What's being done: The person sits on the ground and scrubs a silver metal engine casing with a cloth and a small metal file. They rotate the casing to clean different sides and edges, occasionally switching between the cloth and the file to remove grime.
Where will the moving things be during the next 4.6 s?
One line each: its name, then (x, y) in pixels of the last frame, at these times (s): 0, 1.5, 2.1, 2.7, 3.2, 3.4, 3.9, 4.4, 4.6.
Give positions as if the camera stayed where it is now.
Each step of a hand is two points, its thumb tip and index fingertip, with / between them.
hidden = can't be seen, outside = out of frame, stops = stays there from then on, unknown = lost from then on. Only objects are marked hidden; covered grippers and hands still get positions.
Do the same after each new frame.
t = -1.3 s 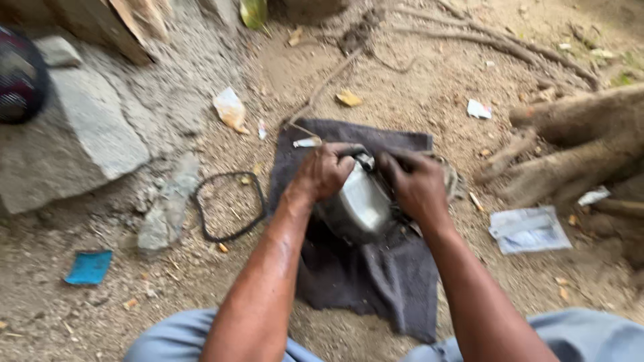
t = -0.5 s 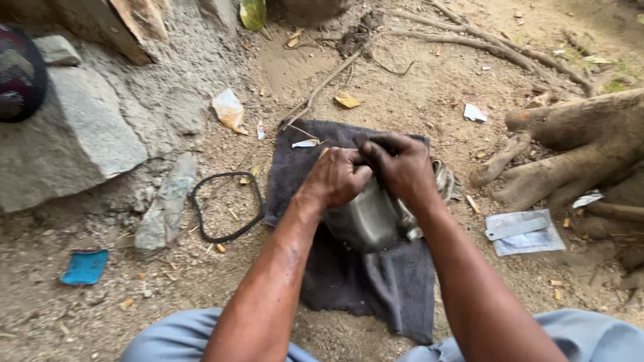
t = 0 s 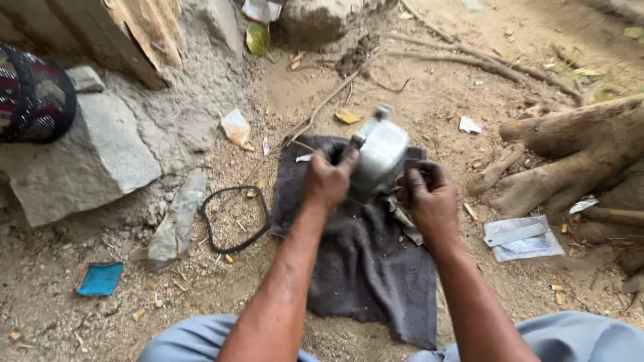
silver metal engine casing: (376, 156) (363, 174) (361, 176) (361, 178) stops
reddish-brown abrasive cloth piece: (413, 169) (373, 147) (375, 165) (378, 156) (371, 164) (377, 156) (376, 161) (374, 160) (379, 156)
right hand: (414, 170)/(411, 167) (370, 150)/(369, 146) (380, 166)/(377, 161) (381, 168)/(370, 158) (371, 164)/(362, 156) (381, 162)/(370, 156) (378, 168)/(372, 160) (374, 164)/(367, 156) (381, 160)/(373, 154)

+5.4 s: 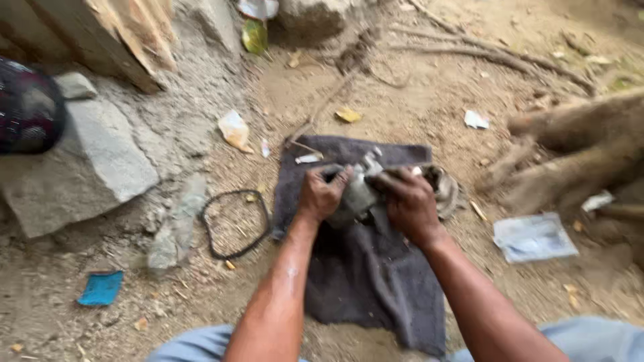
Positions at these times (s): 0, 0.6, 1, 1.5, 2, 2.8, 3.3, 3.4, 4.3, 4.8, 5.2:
reddish-brown abrasive cloth piece: (374, 181) (389, 176) (384, 162) (381, 160) (385, 163) (383, 164) (364, 166) (376, 164) (363, 166) (365, 167) (395, 174)
left hand: (348, 169)/(348, 176) (350, 174)/(343, 186) (354, 170)/(344, 190) (351, 173)/(346, 187) (350, 173)/(346, 186) (354, 171)/(347, 189) (351, 170)/(342, 189) (349, 175)/(341, 192) (353, 168)/(343, 171) (346, 168)/(344, 183) (343, 172)/(339, 186)
right hand: (386, 185)/(377, 177) (385, 176)/(381, 169) (378, 165)/(380, 161) (376, 162)/(378, 158) (378, 165)/(381, 164) (383, 169)/(384, 169) (367, 166)/(366, 161) (372, 166)/(371, 163) (367, 169)/(364, 166) (366, 170)/(367, 162) (382, 177)/(384, 173)

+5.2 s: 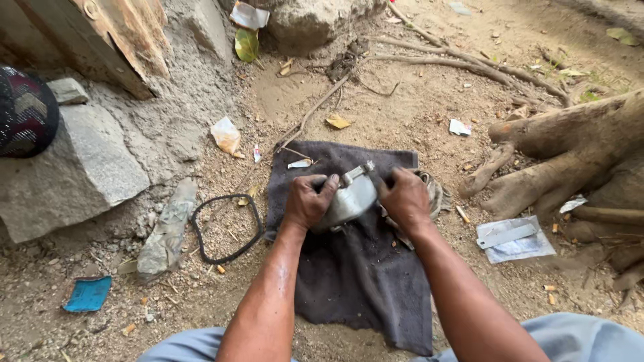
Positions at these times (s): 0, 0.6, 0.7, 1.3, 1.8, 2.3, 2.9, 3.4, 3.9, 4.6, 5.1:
silver metal engine casing: (349, 198) (347, 181) (352, 178) (353, 207) (343, 206) (328, 243) (324, 241) (331, 230) (333, 221) (327, 214) (323, 215)
reddish-brown abrasive cloth piece: (385, 179) (413, 176) (430, 168) (390, 182) (389, 189) (363, 282) stops
flat metal file: (506, 236) (506, 236) (506, 236) (506, 236) (506, 236) (506, 236) (506, 236) (493, 236) (436, 205) (379, 208) (358, 207)
left hand: (336, 177)/(333, 192) (337, 167)/(330, 173) (326, 163)/(325, 172) (346, 178)/(340, 187) (328, 174)/(325, 180) (334, 200)/(329, 206) (348, 237)/(309, 188) (358, 246)/(329, 191) (336, 251)/(347, 187) (347, 240)/(340, 183) (349, 239)/(340, 184)
right hand: (375, 182)/(377, 179) (411, 174)/(405, 172) (425, 162)/(415, 162) (389, 181)/(384, 181) (381, 185)/(383, 184) (491, 206)/(476, 196) (499, 209)/(495, 205) (496, 249)/(491, 227) (423, 199)/(424, 189) (386, 203)/(372, 205) (366, 212)/(367, 202)

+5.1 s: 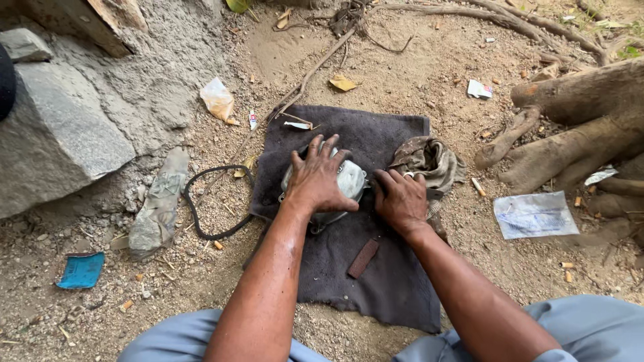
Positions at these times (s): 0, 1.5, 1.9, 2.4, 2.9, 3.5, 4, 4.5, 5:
reddish-brown abrasive cloth piece: (363, 258) (359, 262) (384, 181) (373, 170) (369, 185) (369, 189) (389, 176) (372, 175) (372, 174)
flat metal file: (370, 183) (421, 184) stops
right hand: (373, 182)/(375, 171) (370, 264)/(355, 241) (387, 179)/(392, 174) (373, 171)/(377, 170) (369, 169)/(374, 173) (367, 176)/(372, 178) (393, 181)/(398, 167) (369, 178)/(370, 172) (370, 180)/(371, 172)

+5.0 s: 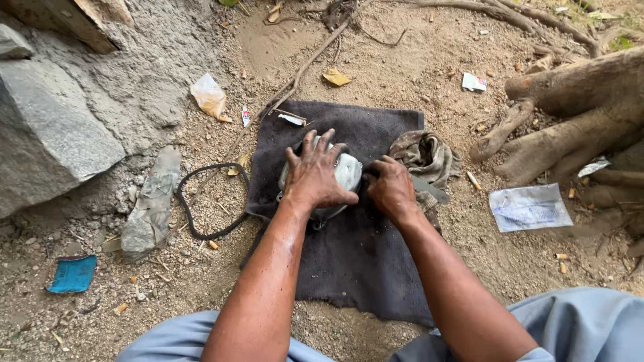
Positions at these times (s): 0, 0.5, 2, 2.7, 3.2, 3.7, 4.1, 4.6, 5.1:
silver metal engine casing: (325, 181) (325, 180) (325, 176) (325, 182) (323, 178) (322, 175) (325, 178) (324, 171) (313, 171)
reddish-brown abrasive cloth piece: (368, 173) (368, 174) (371, 172) (376, 169) (371, 168) (371, 165) (376, 157) (392, 158) (368, 180)
left hand: (353, 206)/(342, 146) (352, 206)/(343, 147) (353, 204)/(343, 144) (350, 208)/(341, 150) (352, 204)/(343, 146) (353, 201)/(341, 142) (354, 204)/(343, 145) (360, 181)/(330, 125) (334, 197)/(300, 130)
right hand: (367, 179)/(367, 171) (364, 177)/(366, 171) (365, 175)/(370, 169) (365, 170)/(374, 168) (363, 168)/(373, 165) (365, 162)/(375, 163) (369, 155)/(380, 157) (380, 157)/(386, 154) (367, 171)/(371, 166)

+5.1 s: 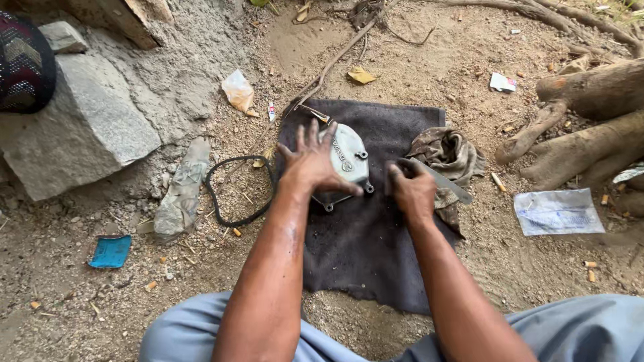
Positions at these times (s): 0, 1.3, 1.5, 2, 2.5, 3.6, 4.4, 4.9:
reddish-brown abrasive cloth piece: (390, 176) (375, 171) (375, 151) (378, 158) (375, 168) (377, 167) (384, 176) (378, 170)
right hand: (390, 166)/(394, 162) (372, 164)/(376, 164) (371, 149)/(377, 149) (373, 150)/(376, 150) (372, 162)/(376, 162) (374, 166)/(378, 163) (374, 166)/(380, 166) (376, 165)/(383, 170)

